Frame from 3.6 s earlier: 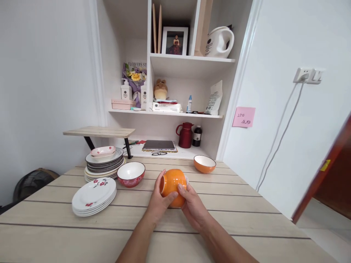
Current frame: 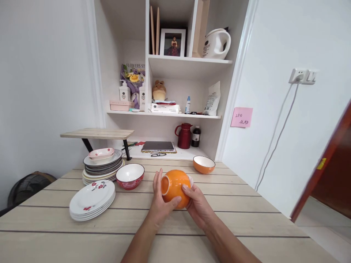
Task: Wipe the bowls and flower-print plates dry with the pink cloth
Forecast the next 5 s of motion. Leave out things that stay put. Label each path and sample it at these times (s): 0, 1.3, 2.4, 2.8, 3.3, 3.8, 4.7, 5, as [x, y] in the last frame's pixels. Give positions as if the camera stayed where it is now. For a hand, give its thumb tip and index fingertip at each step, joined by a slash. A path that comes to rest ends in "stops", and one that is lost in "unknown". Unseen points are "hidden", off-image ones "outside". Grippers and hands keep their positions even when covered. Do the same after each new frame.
orange bowl with white inside: [177, 188] [170, 189] [177, 187] [167, 189] [169, 191] [182, 182] [170, 192] [170, 186]
pink cloth: [191, 180] [176, 196] [192, 179] [179, 188] [168, 204] [196, 177] [169, 206] [177, 192]
left hand: [179, 196]/[160, 172] [159, 185]/[169, 182] [180, 196]/[157, 170] [161, 184]/[163, 175] [153, 181]/[171, 189] [179, 193]/[161, 172] [153, 183]/[172, 189] [156, 182]/[174, 184]
right hand: [184, 185]/[177, 180] [168, 220]/[163, 188] [184, 184]/[179, 180] [176, 199]/[167, 182] [166, 219]/[158, 197] [188, 181]/[184, 173] [168, 221]/[158, 196] [169, 206]/[167, 200]

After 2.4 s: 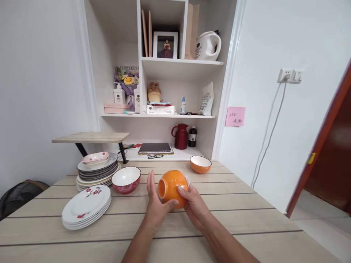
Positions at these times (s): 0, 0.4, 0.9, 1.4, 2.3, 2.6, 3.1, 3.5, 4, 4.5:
orange bowl with white inside: [173, 188] [163, 191] [166, 193] [178, 183] [167, 194] [166, 188] [176, 186] [170, 191] [167, 193] [178, 183]
pink cloth: [188, 180] [175, 190] [165, 207] [192, 178] [166, 208] [174, 194] [190, 180] [184, 182] [166, 206] [194, 177]
left hand: [177, 198]/[153, 173] [157, 187]/[160, 177] [150, 184]/[168, 191] [175, 195]/[158, 174] [150, 186]/[169, 191] [152, 185]/[171, 186] [175, 196]/[150, 173] [176, 199]/[161, 174] [150, 183]/[169, 189] [179, 200]/[157, 173]
right hand: [179, 186]/[175, 182] [172, 201]/[164, 184] [163, 222]/[154, 200] [183, 182]/[180, 175] [165, 225]/[155, 199] [165, 209]/[163, 203] [181, 185]/[178, 179] [178, 188]/[171, 181] [166, 220]/[155, 204] [185, 181]/[182, 174]

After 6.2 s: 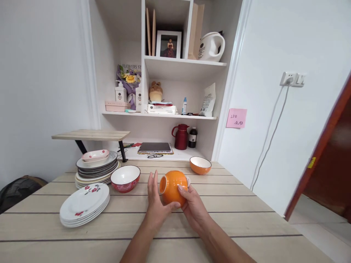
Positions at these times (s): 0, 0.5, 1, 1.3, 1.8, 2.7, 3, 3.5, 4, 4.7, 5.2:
orange bowl with white inside: [174, 188] [165, 192] [165, 190] [163, 189] [166, 192] [171, 185] [178, 167] [205, 152] [200, 160] stops
pink cloth: [188, 182] [169, 198] [186, 189] [181, 177] hidden hidden [176, 195] stops
left hand: [179, 201]/[156, 173] [152, 185]/[164, 182] [148, 185]/[160, 179] [142, 187]/[158, 179] [147, 187]/[165, 183] [156, 181]/[168, 177] [162, 181]/[167, 181] [166, 185]/[168, 186] [167, 186]/[169, 187] [165, 186]/[169, 187] [164, 189]/[169, 189]
right hand: [180, 185]/[175, 180] [163, 222]/[157, 199] [190, 179]/[187, 182] [185, 180]/[181, 172] [173, 207]/[170, 196] [175, 203]/[174, 203] [180, 180]/[182, 180] [205, 161]/[207, 163] [201, 166]/[202, 167] [204, 166]/[204, 169] [179, 162]/[178, 162]

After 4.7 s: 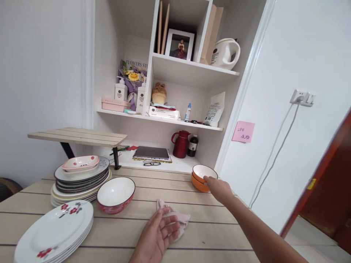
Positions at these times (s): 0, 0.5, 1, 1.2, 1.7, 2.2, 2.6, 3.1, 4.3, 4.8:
pink cloth: [175, 220] [175, 220] [175, 220] [175, 220] [175, 220] [174, 219] [172, 218] [170, 218] [162, 205] [170, 206]
red patterned bowl with white inside: [116, 195] [116, 195] [115, 196] [117, 196] [167, 183] [168, 204] [177, 206] [196, 193] [173, 212] [178, 208]
left hand: [163, 209]/[167, 210] [162, 213]/[167, 212] [165, 211]/[167, 216] [161, 207]/[166, 217] [172, 214]/[162, 201] [163, 206]/[163, 204] [172, 211]/[167, 206] [164, 213]/[162, 204] [165, 223]/[167, 221] [173, 228]/[174, 214]
right hand: [207, 183]/[206, 186] [181, 179]/[179, 177] [124, 191]/[128, 191] [123, 198]/[128, 191] [174, 189]/[175, 174] [183, 209]/[181, 193] [189, 203]/[181, 189] [204, 196]/[203, 188] [182, 203]/[180, 190] [190, 197]/[184, 189]

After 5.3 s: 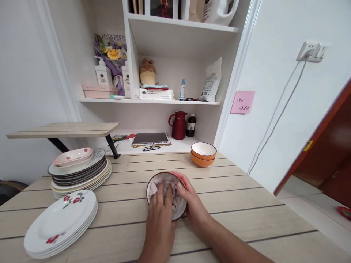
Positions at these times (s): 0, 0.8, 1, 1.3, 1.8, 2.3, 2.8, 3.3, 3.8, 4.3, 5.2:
pink cloth: [167, 194] [170, 195] [171, 197] [170, 199] [162, 193] [172, 187] [164, 184] [175, 191] [168, 184] [175, 189] [163, 188]
red patterned bowl with white inside: [167, 195] [176, 194] [174, 196] [171, 198] [165, 187] [178, 191] [167, 182] [180, 192] [171, 181] [177, 184] [163, 183]
left hand: [166, 217]/[173, 187] [179, 208]/[187, 200] [182, 214]/[186, 205] [173, 216]/[184, 209] [179, 193]/[183, 187] [177, 207]/[185, 201] [168, 197]/[177, 187] [179, 209]/[188, 201] [170, 195]/[179, 185] [182, 201]/[191, 190] [174, 197]/[178, 184]
right hand: [179, 183]/[174, 174] [187, 178]/[179, 172] [184, 176]/[176, 174] [181, 180]/[175, 176] [182, 182]/[177, 166] [188, 175]/[180, 168] [183, 185]/[181, 162] [188, 182]/[180, 168] [184, 186]/[182, 159] [187, 175]/[180, 164] [175, 191]/[176, 166]

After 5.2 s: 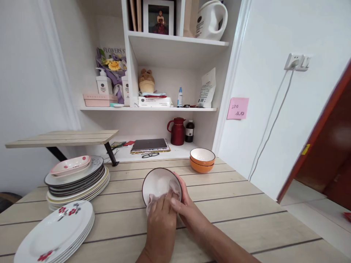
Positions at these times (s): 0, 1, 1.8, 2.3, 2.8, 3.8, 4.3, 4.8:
pink cloth: [162, 197] [167, 194] [178, 200] [157, 198] [175, 198] [166, 199] [183, 201] [162, 199]
red patterned bowl with white inside: [162, 191] [168, 190] [179, 199] [161, 191] [170, 196] [164, 196] [182, 202] [163, 193]
left hand: [173, 206]/[177, 192] [173, 207]/[180, 196] [184, 214]/[192, 207] [173, 206]/[175, 194] [178, 212]/[186, 201] [178, 210]/[180, 203] [184, 217]/[191, 210] [174, 208]/[177, 199]
right hand: [174, 200]/[174, 173] [186, 193]/[178, 171] [188, 182]/[180, 174] [176, 204]/[173, 174] [183, 183]/[175, 177] [173, 195]/[172, 176] [191, 188]/[182, 178] [175, 201]/[174, 175]

